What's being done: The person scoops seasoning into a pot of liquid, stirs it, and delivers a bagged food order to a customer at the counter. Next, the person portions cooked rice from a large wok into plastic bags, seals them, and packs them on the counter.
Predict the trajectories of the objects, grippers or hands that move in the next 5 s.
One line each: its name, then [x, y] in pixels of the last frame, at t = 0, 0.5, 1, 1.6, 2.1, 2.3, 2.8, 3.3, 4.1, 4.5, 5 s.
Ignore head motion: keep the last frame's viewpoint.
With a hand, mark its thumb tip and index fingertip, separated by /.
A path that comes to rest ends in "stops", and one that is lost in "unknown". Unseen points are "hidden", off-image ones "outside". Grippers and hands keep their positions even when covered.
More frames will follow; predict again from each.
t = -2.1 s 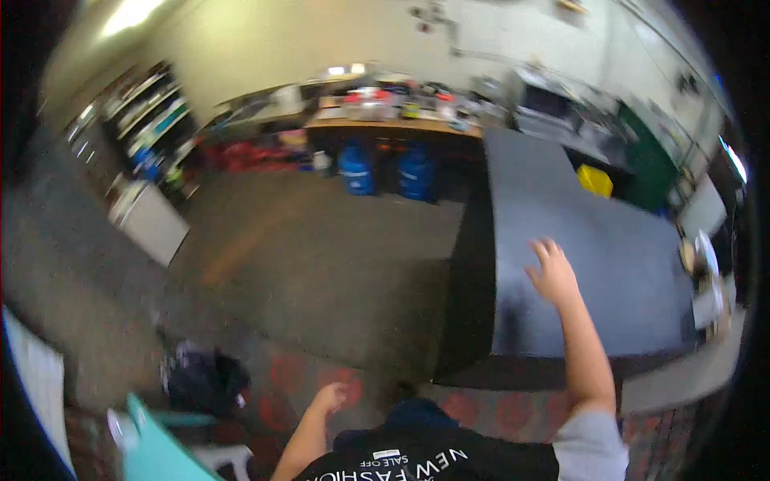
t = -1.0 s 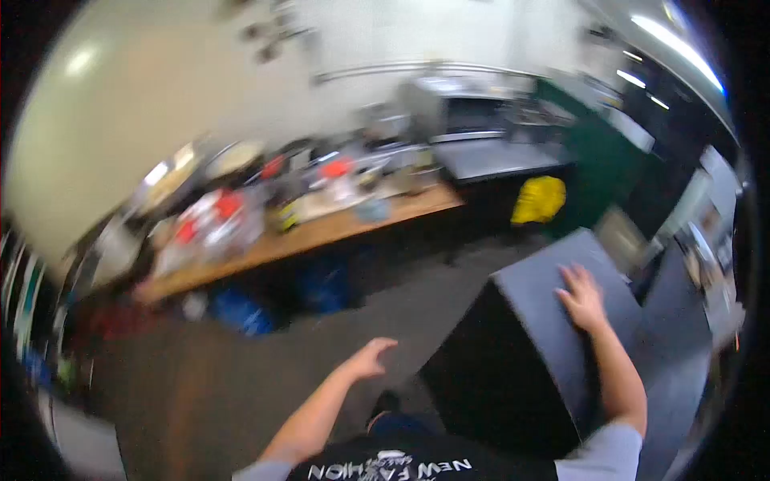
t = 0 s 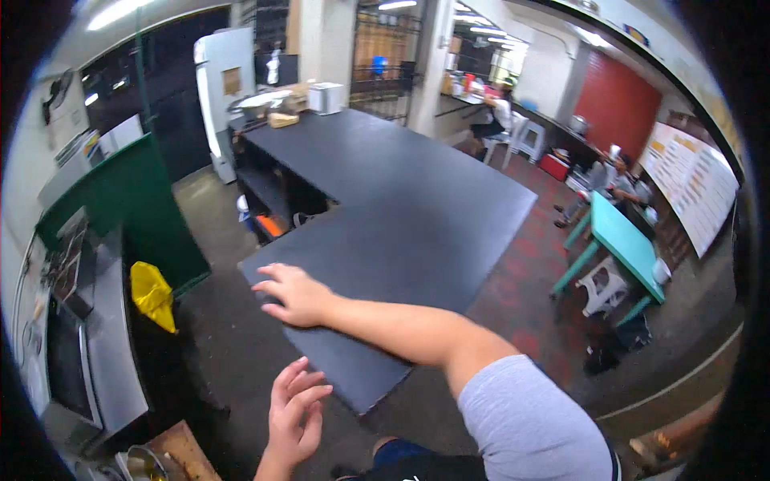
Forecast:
left hand: [312, 403]/[326, 388] [502, 247]/[507, 229] [529, 182]/[529, 171] [537, 191]/[530, 193] unknown
right hand: [270, 313]/[258, 291] [494, 351]/[484, 338] [578, 351]/[575, 355] [568, 256]/[567, 260] unknown

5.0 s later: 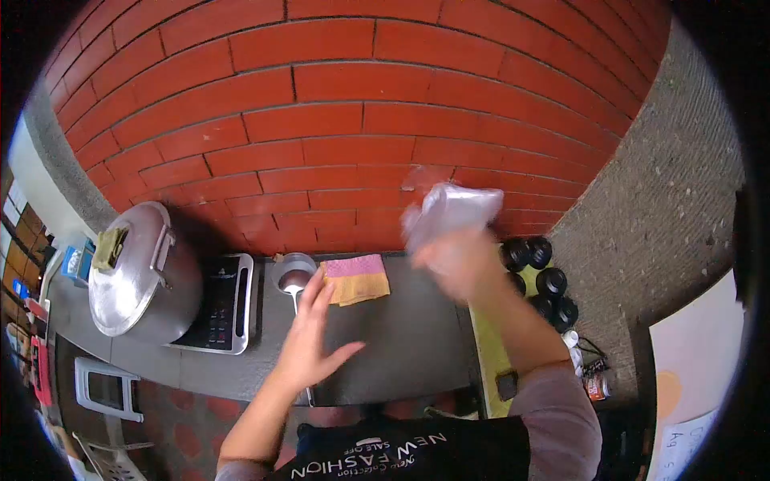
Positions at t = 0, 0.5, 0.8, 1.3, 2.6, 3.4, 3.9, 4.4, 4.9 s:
clear plastic bag: [443, 216] [316, 320] [231, 375] outside hidden hidden hidden hidden hidden
clear plastic bag: hidden [461, 206] [460, 195] outside hidden hidden hidden hidden hidden
left hand: [359, 346]/[343, 295] [280, 360]/[276, 359] [214, 411]/[210, 405] unknown
right hand: [435, 266]/[431, 262] [481, 179]/[482, 178] [500, 162]/[502, 156] outside unknown

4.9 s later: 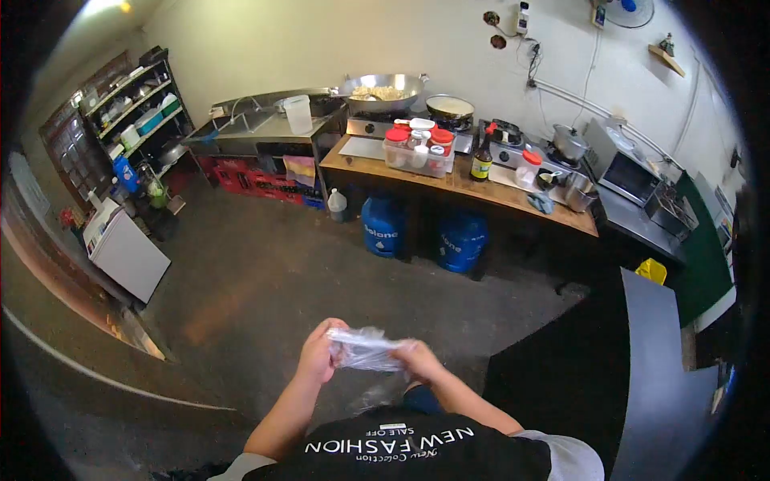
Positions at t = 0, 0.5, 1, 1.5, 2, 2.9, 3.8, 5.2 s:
clear plastic bag: [363, 349] [338, 191] [308, 157] [315, 133] [322, 98] [326, 97] [333, 95] [371, 90]
clear plastic bag: [383, 392] [376, 204] [388, 80] [390, 79] [389, 84] [400, 82] hidden [392, 84]
small white cup: hidden [369, 102] [369, 102] [369, 102] [369, 102] [374, 100] [395, 87] [382, 75]
left hand: [339, 332]/[341, 327] [318, 188]/[325, 170] [293, 150]/[295, 145] [306, 124]/[306, 119] [311, 94]/[314, 88] [315, 94]/[318, 89] [326, 92]/[326, 91] [361, 89]/[364, 87]
right hand: [391, 352]/[388, 354] [359, 185]/[364, 195] [366, 93]/[366, 93] [372, 94]/[372, 94] [370, 97]/[365, 95] [378, 96]/[377, 96] [392, 89]/[397, 90] [390, 71]/[389, 73]

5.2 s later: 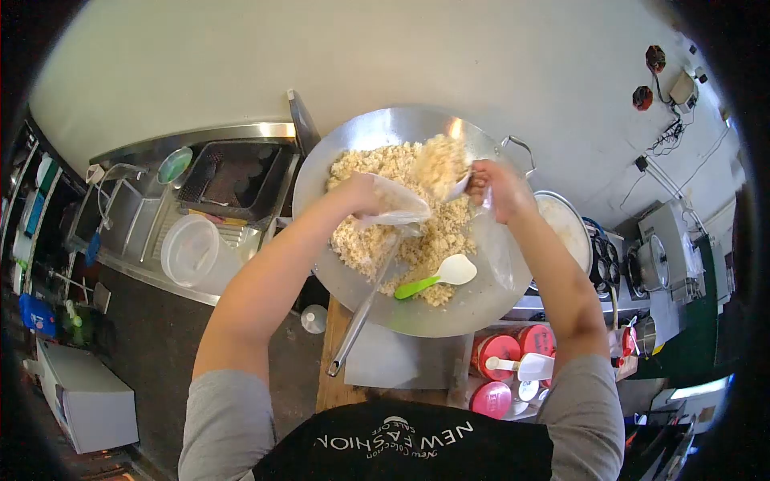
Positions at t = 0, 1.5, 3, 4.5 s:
clear plastic bag: [395, 202] [380, 266] stops
clear plastic bag: [491, 238] [443, 206] [411, 200] [401, 215]
small white cup: [445, 174] [455, 100] [445, 158] [406, 174]
left hand: [371, 212]/[371, 187] [442, 205]/[424, 192] [382, 181]/[377, 182] [359, 181]/[351, 178]
right hand: [473, 165]/[472, 175] [506, 113]/[503, 133] [446, 186]/[474, 191] [409, 208]/[437, 199]

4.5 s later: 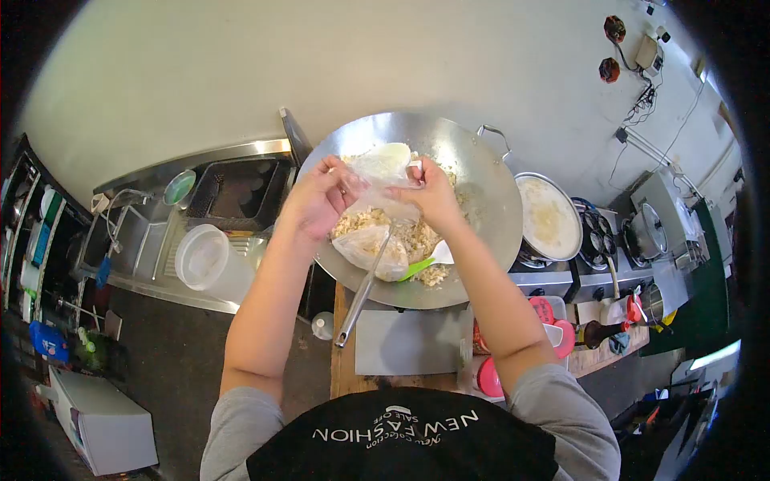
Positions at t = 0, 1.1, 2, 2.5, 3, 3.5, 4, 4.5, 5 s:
clear plastic bag: [383, 195] [323, 162] [341, 161] [315, 163] [312, 162] [356, 161] [367, 176] [359, 176] [352, 177]
small white cup: [385, 162] [406, 181] [423, 176] [408, 156] [399, 195] [416, 150] [398, 174] [445, 193] [449, 194]
left hand: [344, 168]/[338, 167] [288, 182]/[292, 153] [313, 165]/[321, 139] [291, 180]/[289, 152] [293, 178]/[287, 152] [350, 170]/[349, 138] [376, 162]/[376, 129] [325, 168]/[332, 146] [365, 173]/[345, 136]
right hand: [390, 190]/[413, 180] [409, 183]/[415, 185] [440, 161]/[451, 169] [407, 157]/[412, 162] [410, 177]/[412, 184] [439, 133]/[449, 144] [375, 157]/[379, 157] [427, 166]/[425, 148] [338, 133]/[333, 132]

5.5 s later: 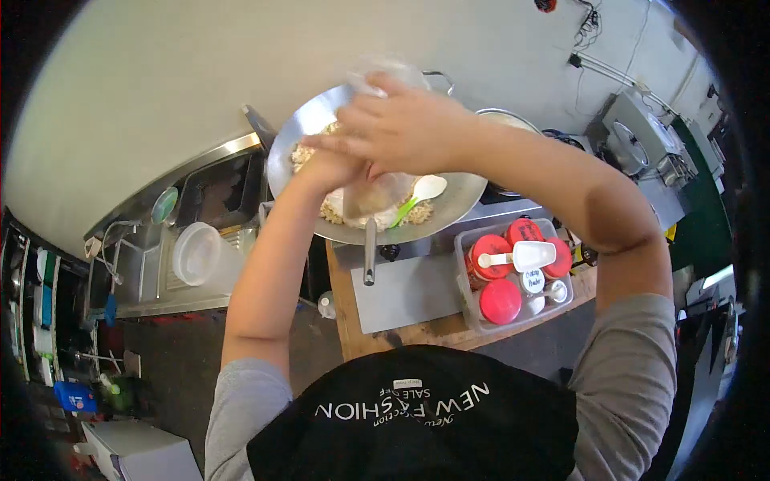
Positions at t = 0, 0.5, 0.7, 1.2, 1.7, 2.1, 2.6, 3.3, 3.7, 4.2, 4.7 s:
clear plastic bag: [367, 216] [367, 216] [367, 216] [367, 216] [367, 216] [367, 216] [367, 216] [349, 191] [335, 163] [353, 177] [381, 297]
clear plastic bag: [378, 183] [505, 307] [529, 261] [424, 301] [402, 321] [398, 319] [414, 306] [414, 293] stops
left hand: [381, 142]/[385, 132] [528, 287]/[525, 271] [521, 248]/[512, 245] [413, 307]/[414, 303] [397, 319]/[399, 314] [395, 304]/[398, 297] [402, 297]/[402, 292] [316, 264]/[309, 249] [357, 181]/[327, 146] [365, 170]/[375, 168] [422, 278]/[415, 279]
right hand: [375, 170]/[326, 143] [546, 223]/[536, 226] [499, 244]/[484, 232] [423, 311]/[424, 309] [408, 309]/[406, 306] [405, 310]/[406, 304] [415, 291]/[417, 285] [343, 165]/[344, 158] [304, 126]/[316, 130] [367, 65]/[360, 64] [429, 300]/[402, 267]

